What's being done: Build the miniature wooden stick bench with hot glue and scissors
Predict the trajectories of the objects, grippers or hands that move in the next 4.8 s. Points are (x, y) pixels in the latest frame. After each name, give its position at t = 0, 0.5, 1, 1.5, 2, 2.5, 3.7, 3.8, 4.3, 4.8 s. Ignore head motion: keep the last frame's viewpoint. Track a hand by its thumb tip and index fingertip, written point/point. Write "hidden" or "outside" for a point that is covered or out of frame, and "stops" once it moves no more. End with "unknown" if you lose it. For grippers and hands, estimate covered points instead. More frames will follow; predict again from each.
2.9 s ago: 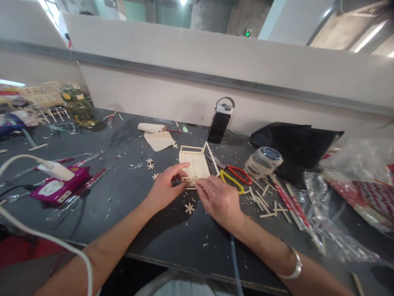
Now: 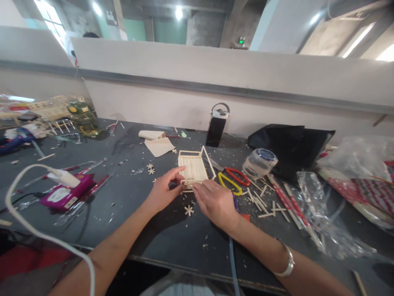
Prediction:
small wooden star ornament: (190, 184) (190, 184) (189, 184) (212, 162) (231, 118) (211, 113) (232, 117) (234, 118) hidden hidden
red and yellow scissors: (227, 176) (227, 176) (227, 176) (227, 176) (227, 176) (223, 172) (251, 143) (249, 143) (251, 144) (248, 148)
left hand: (186, 185)/(186, 169) (187, 185)/(186, 167) (187, 186)/(187, 171) (208, 159)/(210, 158) (231, 118)/(232, 121) (211, 112)/(212, 113) (236, 119)/(236, 121) (235, 121)/(235, 122) (233, 128)/(231, 128) (229, 128)/(229, 129)
right hand: (195, 189)/(194, 189) (197, 185)/(196, 184) (194, 190)/(194, 195) (218, 164)/(215, 170) (235, 155)/(230, 152) (229, 179)/(220, 168) (237, 146)/(238, 134) (238, 146)/(235, 133) (247, 148)/(235, 130) (245, 151)/(232, 131)

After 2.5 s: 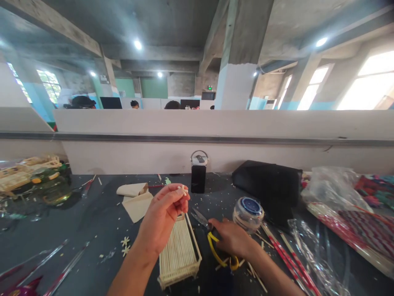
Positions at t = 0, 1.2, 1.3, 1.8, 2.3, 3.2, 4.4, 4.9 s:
small wooden star ornament: (184, 192) (203, 206) (204, 207) hidden hidden hidden hidden (207, 214)
red and yellow scissors: (214, 234) (231, 223) (229, 224) (231, 227) (229, 233) (227, 225) (227, 245) (224, 263)
short wooden stick: hidden hidden hidden hidden hidden (250, 276) (256, 254) (271, 265)
left hand: (184, 191)/(185, 190) (207, 210)/(207, 209) (205, 213)/(207, 211) (206, 220)/(204, 217) (202, 217)/(203, 214) (205, 214)/(204, 215) (214, 214)/(210, 208) (215, 219)/(211, 210)
right hand: (223, 244)/(211, 227) (219, 219)/(217, 205) (220, 218)/(213, 205) (229, 221)/(212, 203) (227, 225)/(209, 205) (226, 221)/(213, 207) (209, 232)/(206, 237) (229, 245)/(210, 233)

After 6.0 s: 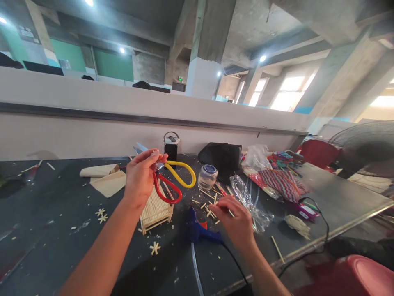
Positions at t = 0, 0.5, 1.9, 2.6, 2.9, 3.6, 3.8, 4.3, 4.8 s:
small wooden star ornament: (157, 153) (150, 148) (149, 147) (165, 149) (150, 144) (167, 152) (167, 152) hidden hidden
red and yellow scissors: (166, 174) (160, 171) (162, 169) (177, 180) (189, 173) (186, 171) (185, 172) (183, 176) (180, 176)
blue hot glue gun: (199, 230) (200, 231) (211, 166) stops
left hand: (162, 152)/(158, 151) (155, 148)/(151, 146) (153, 148)/(150, 144) (168, 150)/(166, 148) (152, 145)/(149, 142) (170, 154)/(169, 152) (170, 156)/(167, 153) (166, 162)/(164, 160) (167, 161)/(165, 161)
right hand: (211, 205)/(216, 214) (207, 240)/(204, 223) (221, 161)/(220, 159) (184, 184)/(168, 185) (180, 173)/(176, 174) (187, 172)/(173, 155) (189, 173)/(173, 157) (186, 176)/(170, 162) (182, 179)/(167, 165)

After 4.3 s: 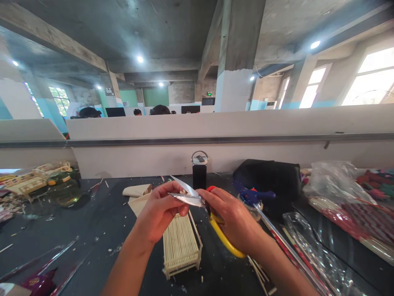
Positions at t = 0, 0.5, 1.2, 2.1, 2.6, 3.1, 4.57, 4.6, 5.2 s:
left hand: (187, 200)/(184, 196) (187, 200)/(185, 199) (187, 199)/(186, 201) (186, 196)/(185, 204) (186, 196)/(186, 202) (188, 198)/(186, 203) (184, 188)/(181, 183) (184, 188)/(181, 183) (188, 193)/(185, 188)
right hand: (214, 213)/(195, 193) (209, 217)/(190, 197) (208, 218)/(194, 204) (205, 215)/(190, 195) (207, 218)/(192, 201) (204, 213)/(191, 195) (201, 210)/(191, 192) (201, 210)/(191, 192) (206, 210)/(194, 188)

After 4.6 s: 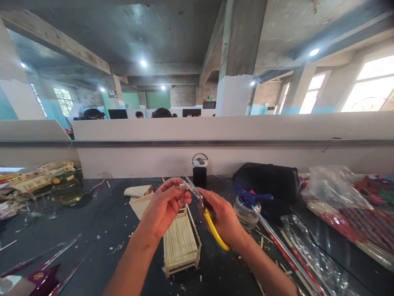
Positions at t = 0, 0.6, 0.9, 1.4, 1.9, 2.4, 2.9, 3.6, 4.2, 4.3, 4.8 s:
left hand: (185, 188)/(182, 183) (189, 192)/(187, 187) (188, 194)/(187, 190) (188, 198)/(185, 195) (188, 201)/(185, 196) (192, 199)/(189, 198) (189, 194)/(186, 194) (189, 190)/(189, 187) (190, 195)/(188, 190) (191, 195)/(188, 191) (189, 199)/(188, 197)
right hand: (201, 210)/(192, 192) (206, 210)/(195, 189) (208, 211)/(194, 189) (209, 211)/(193, 188) (210, 212)/(192, 188) (207, 213)/(194, 196) (205, 210)/(197, 197) (205, 205)/(196, 188) (210, 209)/(195, 187) stops

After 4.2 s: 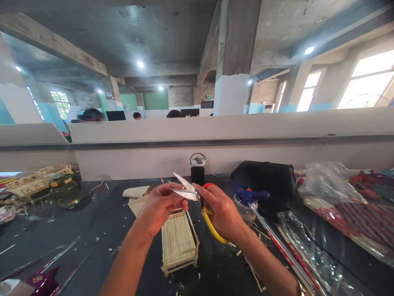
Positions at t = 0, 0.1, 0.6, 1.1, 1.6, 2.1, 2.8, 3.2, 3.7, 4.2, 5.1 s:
left hand: (186, 194)/(184, 190) (186, 194)/(184, 191) (185, 198)/(184, 197) (187, 196)/(186, 196) (185, 192)/(184, 195) (182, 189)/(180, 187) (185, 189)/(183, 188) (185, 193)/(184, 191) (185, 195)/(184, 196) (185, 195)/(183, 198) (183, 192)/(182, 192)
right hand: (207, 208)/(191, 186) (207, 208)/(191, 186) (206, 209)/(190, 188) (203, 211)/(190, 196) (202, 211)/(191, 198) (202, 205)/(194, 191) (200, 207)/(190, 189) (202, 210)/(189, 189) (207, 209)/(189, 187) (205, 209)/(188, 189) (204, 203)/(196, 191)

